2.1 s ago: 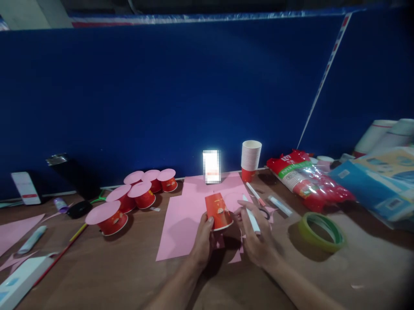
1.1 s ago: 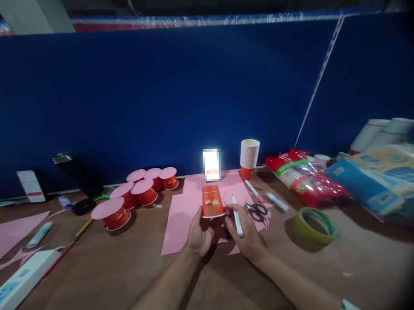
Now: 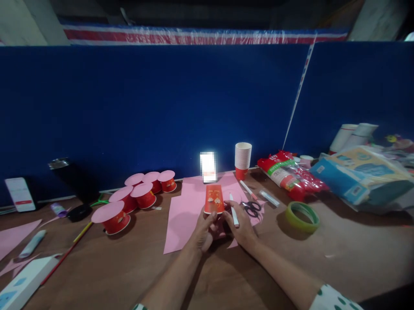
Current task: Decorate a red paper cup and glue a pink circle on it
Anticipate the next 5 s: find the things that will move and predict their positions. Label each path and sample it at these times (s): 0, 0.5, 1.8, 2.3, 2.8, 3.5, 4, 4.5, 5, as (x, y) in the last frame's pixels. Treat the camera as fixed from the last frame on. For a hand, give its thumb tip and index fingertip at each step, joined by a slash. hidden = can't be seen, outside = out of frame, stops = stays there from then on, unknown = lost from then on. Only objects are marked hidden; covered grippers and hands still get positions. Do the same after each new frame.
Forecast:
white marker pen: (234, 214) (233, 213) (234, 211) (233, 212) (240, 221) (237, 217) stops
left hand: (217, 211)/(216, 200) (220, 213)/(218, 203) (206, 203)/(221, 201) stops
right hand: (225, 211)/(224, 203) (225, 211)/(224, 204) (225, 211)/(223, 204) (225, 211)/(222, 204) (231, 218)/(225, 211) stops

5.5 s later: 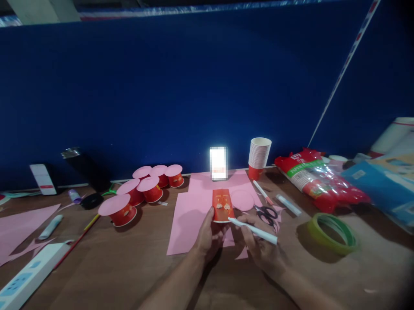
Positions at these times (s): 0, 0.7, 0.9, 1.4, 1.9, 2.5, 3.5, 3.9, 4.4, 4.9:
right hand: (245, 226)/(239, 223) (250, 221)/(248, 228) (249, 220)/(247, 228) (249, 221)/(247, 228) (245, 222)/(243, 231) (247, 221)/(245, 229) (247, 219)/(246, 227) (248, 220)/(246, 226) stops

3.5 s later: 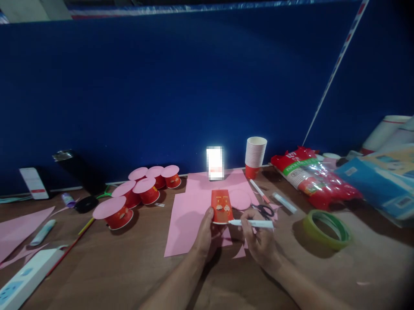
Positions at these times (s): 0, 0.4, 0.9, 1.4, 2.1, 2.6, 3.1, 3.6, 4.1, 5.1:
white marker pen: (252, 223) (253, 223) (250, 224) (250, 223) (252, 224) (249, 224) (246, 226) (245, 227) (242, 235) hidden
left hand: (213, 208)/(219, 207) (213, 208)/(221, 207) (214, 208)/(224, 206) (215, 208)/(224, 207) (214, 207)/(222, 206) (210, 206)/(220, 204) (223, 214)/(218, 202) (214, 209)/(219, 204) (210, 208)/(217, 207) (205, 207)/(218, 206)
right hand: (243, 218)/(242, 226) (244, 219)/(242, 225) (242, 219)/(241, 227) (242, 219)/(239, 225) (243, 219)/(241, 226) (240, 219)/(235, 211) (237, 222)/(231, 212) (238, 226)/(232, 212) (235, 236)/(230, 219) unknown

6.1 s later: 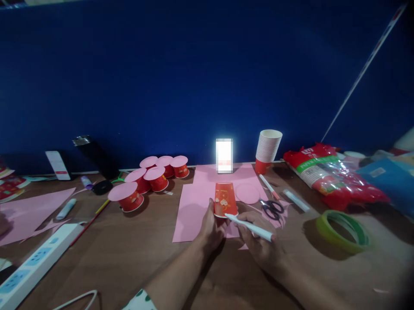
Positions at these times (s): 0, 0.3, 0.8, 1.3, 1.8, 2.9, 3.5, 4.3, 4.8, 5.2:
white marker pen: (251, 227) (250, 227) (250, 226) (250, 226) (252, 227) (257, 224) (258, 224) stops
right hand: (243, 224)/(237, 221) (245, 223)/(237, 221) (245, 223)/(238, 222) (244, 223)/(238, 222) (245, 223)/(241, 225) (248, 220)/(244, 222) (251, 220)/(247, 221) (253, 219)/(247, 223) stops

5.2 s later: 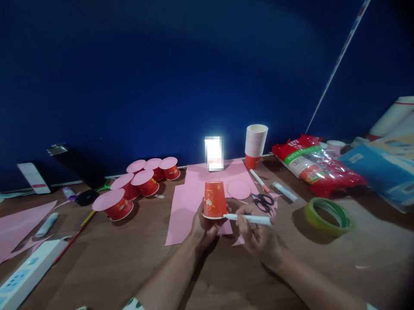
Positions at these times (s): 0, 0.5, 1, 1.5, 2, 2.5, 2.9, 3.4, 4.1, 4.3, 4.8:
red paper cup with gold print: (215, 200) (214, 200) (214, 200) (214, 201) (224, 211) (238, 198) (236, 200) (229, 196) (222, 190) stops
white marker pen: (248, 219) (250, 217) (250, 217) (249, 217) (248, 204) (259, 201) (256, 201) (257, 198) (250, 209) stops
left hand: (210, 198)/(219, 201) (212, 199)/(219, 200) (212, 200)/(220, 198) (212, 201)/(218, 202) (211, 198)/(236, 203) (230, 213)/(229, 193) (227, 212)/(231, 197) (218, 202)/(226, 197) (213, 201)/(219, 198) (215, 200)/(220, 200) (215, 201)/(220, 196)
right hand: (241, 215)/(238, 221) (240, 214)/(239, 220) (240, 214)/(239, 219) (239, 214)/(239, 219) (233, 208)/(237, 188) (243, 195)/(248, 186) (241, 196)/(246, 188) (241, 197)/(250, 182) (244, 208)/(237, 210) stops

